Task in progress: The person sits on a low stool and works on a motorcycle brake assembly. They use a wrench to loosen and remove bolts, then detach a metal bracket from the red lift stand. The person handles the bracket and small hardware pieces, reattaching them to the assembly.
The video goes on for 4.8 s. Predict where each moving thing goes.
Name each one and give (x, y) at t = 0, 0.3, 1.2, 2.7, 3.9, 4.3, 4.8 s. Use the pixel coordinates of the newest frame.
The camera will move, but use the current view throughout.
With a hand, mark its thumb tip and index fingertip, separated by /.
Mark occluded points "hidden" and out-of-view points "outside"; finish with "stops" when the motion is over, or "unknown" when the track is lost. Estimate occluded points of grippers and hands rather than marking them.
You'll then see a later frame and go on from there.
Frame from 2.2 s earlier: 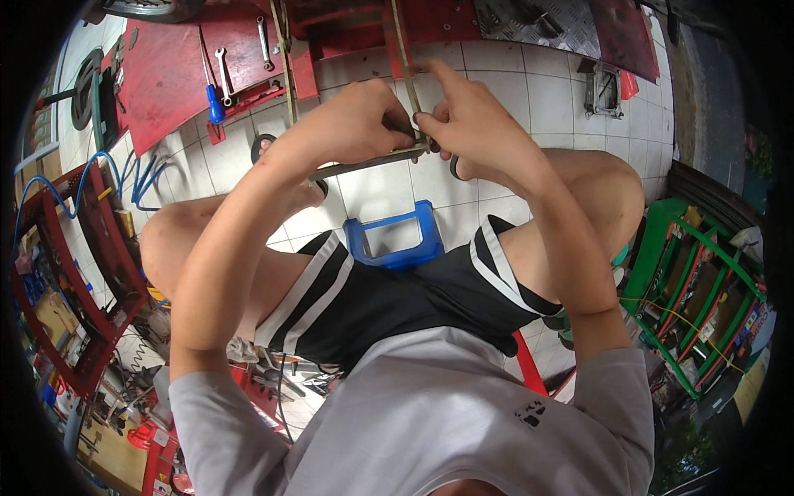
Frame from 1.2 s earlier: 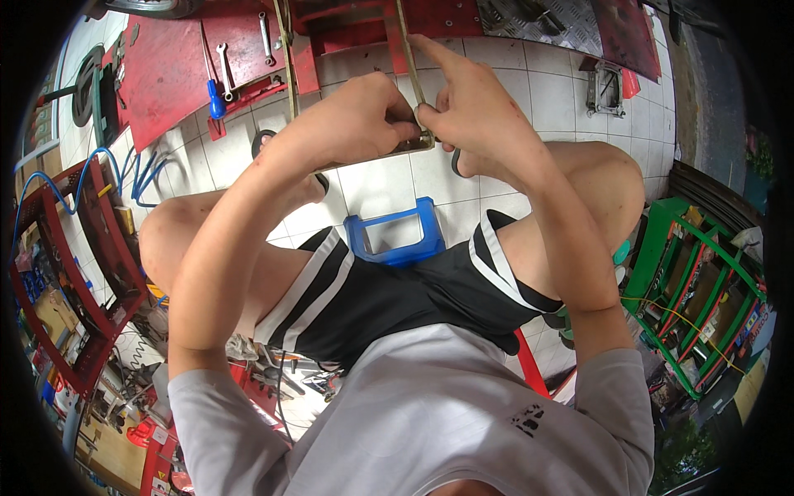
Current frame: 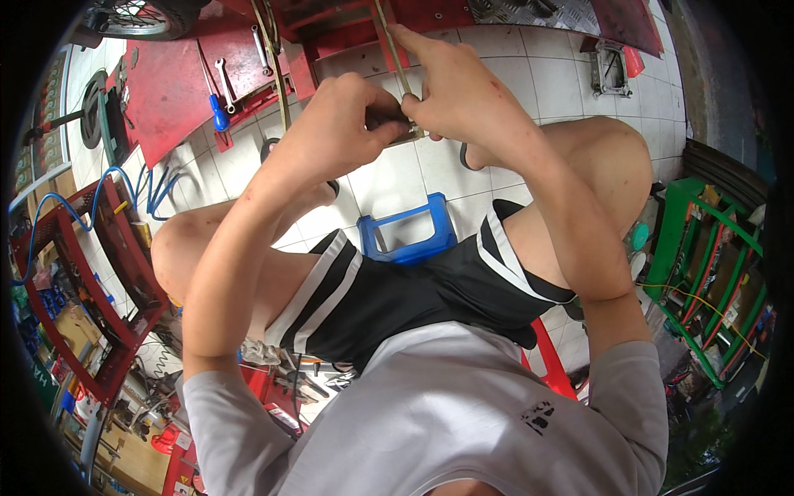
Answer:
brass-coloured U-shaped metal bracket: (387, 141) (388, 143) (381, 144) (402, 140) (406, 140) (405, 140) (357, 154)
left hand: (397, 129)/(398, 118) (403, 130)/(395, 118) (392, 99)/(387, 113) (405, 122)/(400, 121) (407, 132)/(401, 125) (409, 132)/(407, 121) (422, 148)/(414, 127)
right hand: (416, 101)/(405, 37) (417, 104)/(405, 39) (426, 93)/(403, 46) (427, 74)/(405, 42) (432, 125)/(408, 97) (434, 121)/(409, 93) (463, 73)/(461, 70)

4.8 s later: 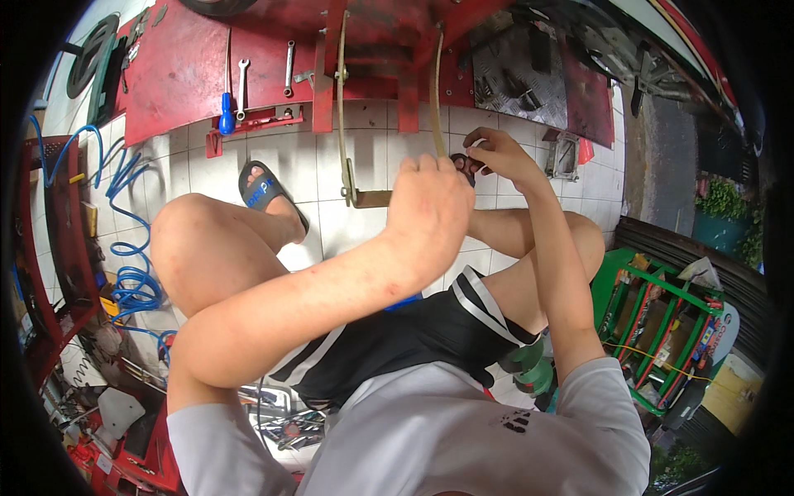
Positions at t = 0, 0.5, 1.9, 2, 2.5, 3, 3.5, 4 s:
brass-coloured U-shaped metal bracket: (382, 198) (393, 213) (390, 185) (391, 187) (385, 201) (384, 200) (382, 197) (373, 196)
small metal fastener: hidden hidden (428, 161) (400, 160) (352, 180) (356, 182) (357, 181) (350, 182)
left hand: (443, 207)/(441, 187) (430, 221)/(425, 202) (312, 133)/(323, 132) (308, 150)/(331, 148) (330, 176)/(358, 167) (334, 182)/(363, 175) (335, 179)/(371, 169) (327, 179)/(359, 170)
right hand: (470, 150)/(466, 147) (456, 65)/(459, 60) (438, 172)/(425, 151) (412, 171)/(400, 151) (364, 185)/(355, 171) (368, 186)/(361, 174) (366, 184)/(361, 170) (362, 183)/(357, 169)

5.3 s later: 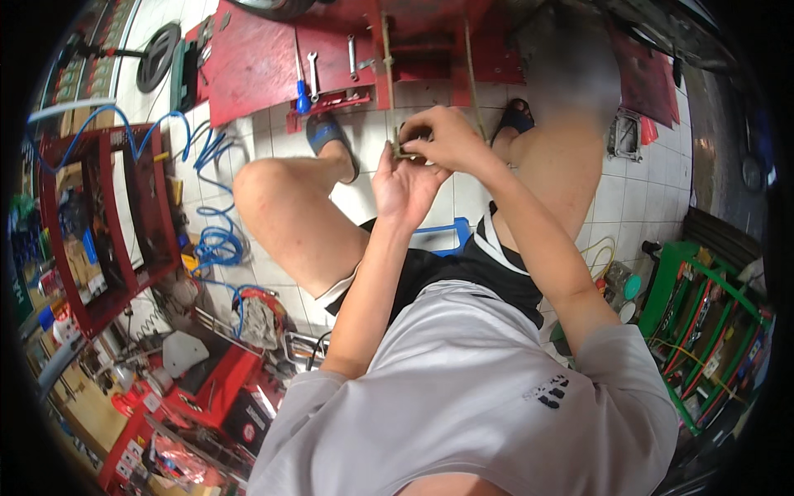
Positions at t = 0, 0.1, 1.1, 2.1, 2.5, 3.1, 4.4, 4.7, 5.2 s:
left hand: (388, 143)/(420, 127) (390, 143)/(422, 127) (393, 142)/(424, 125) (392, 143)/(424, 124) (392, 142)/(424, 124) (391, 143)/(426, 124) (389, 145)/(426, 133) (412, 157)/(431, 143) (443, 152)/(437, 144)
right hand: (410, 148)/(406, 138) (412, 148)/(408, 139) (413, 124)/(413, 134) (409, 131)/(411, 135) (412, 125)/(412, 136) (409, 130)/(413, 138) (407, 149)/(406, 142) stops

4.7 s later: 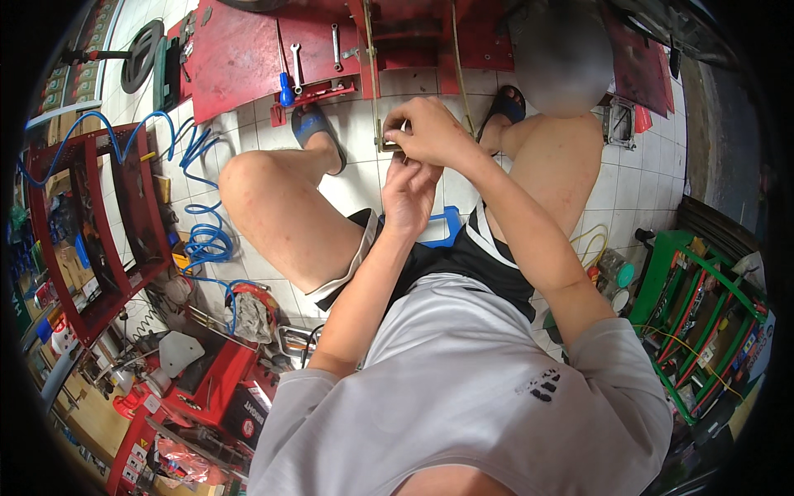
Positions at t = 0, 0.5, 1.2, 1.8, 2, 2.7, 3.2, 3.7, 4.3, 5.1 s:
brass-coloured U-shaped metal bracket: (399, 148) (404, 150) (412, 152) (424, 143) (423, 144) (424, 134) (426, 142) stops
long bolt with brass knob: hidden hidden hidden hidden hidden hidden hidden hidden (526, 159) (487, 149)
long bolt with brass knob: hidden hidden hidden hidden hidden hidden hidden hidden (509, 153) (411, 184)
left hand: (396, 149)/(416, 134) (429, 143)/(423, 134) (420, 143)/(416, 135) (422, 140)/(426, 141) (429, 142)/(432, 147) (441, 152)/(438, 151) (441, 150)/(438, 143) (441, 151)/(440, 144) (500, 172)/(503, 146) (437, 168)/(434, 180)
right hand: (390, 137)/(389, 128) (391, 140)/(391, 132) (382, 141)/(383, 133) (473, 68)/(468, 64) (524, 53)/(523, 52) (522, 67)/(530, 62) (517, 60)/(519, 67) (531, 49)/(530, 54) (534, 169)/(509, 153) (497, 157)/(490, 151)

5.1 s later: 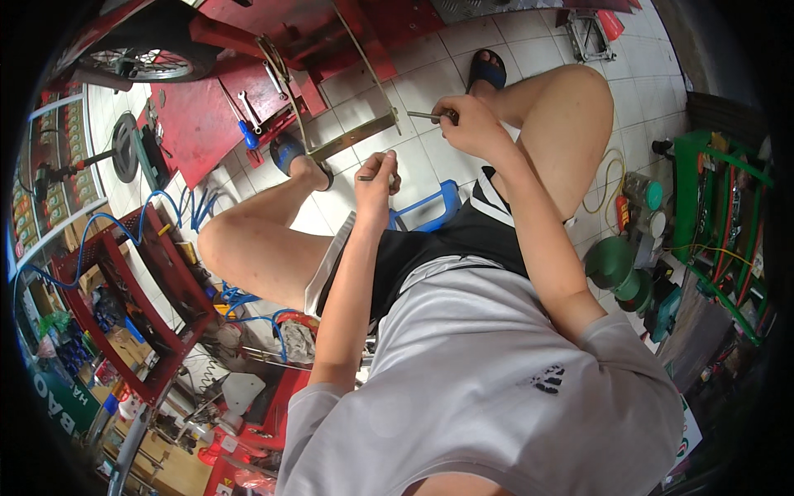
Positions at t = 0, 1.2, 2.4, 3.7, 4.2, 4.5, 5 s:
long bolt with brass knob: (373, 177) (382, 161) (390, 147) (401, 142) stops
left hand: (392, 153)/(394, 166) (411, 142)/(403, 132) (409, 122)/(412, 123) (428, 118)/(427, 125) (427, 124)/(416, 120) (424, 127)/(417, 126) (424, 127)/(419, 128)
right hand: (445, 119)/(438, 116) (435, 122)/(431, 113) (428, 116)/(426, 111) (444, 103)/(447, 120) (448, 101)/(449, 121) (466, 89)/(455, 120) (450, 102)/(447, 118)

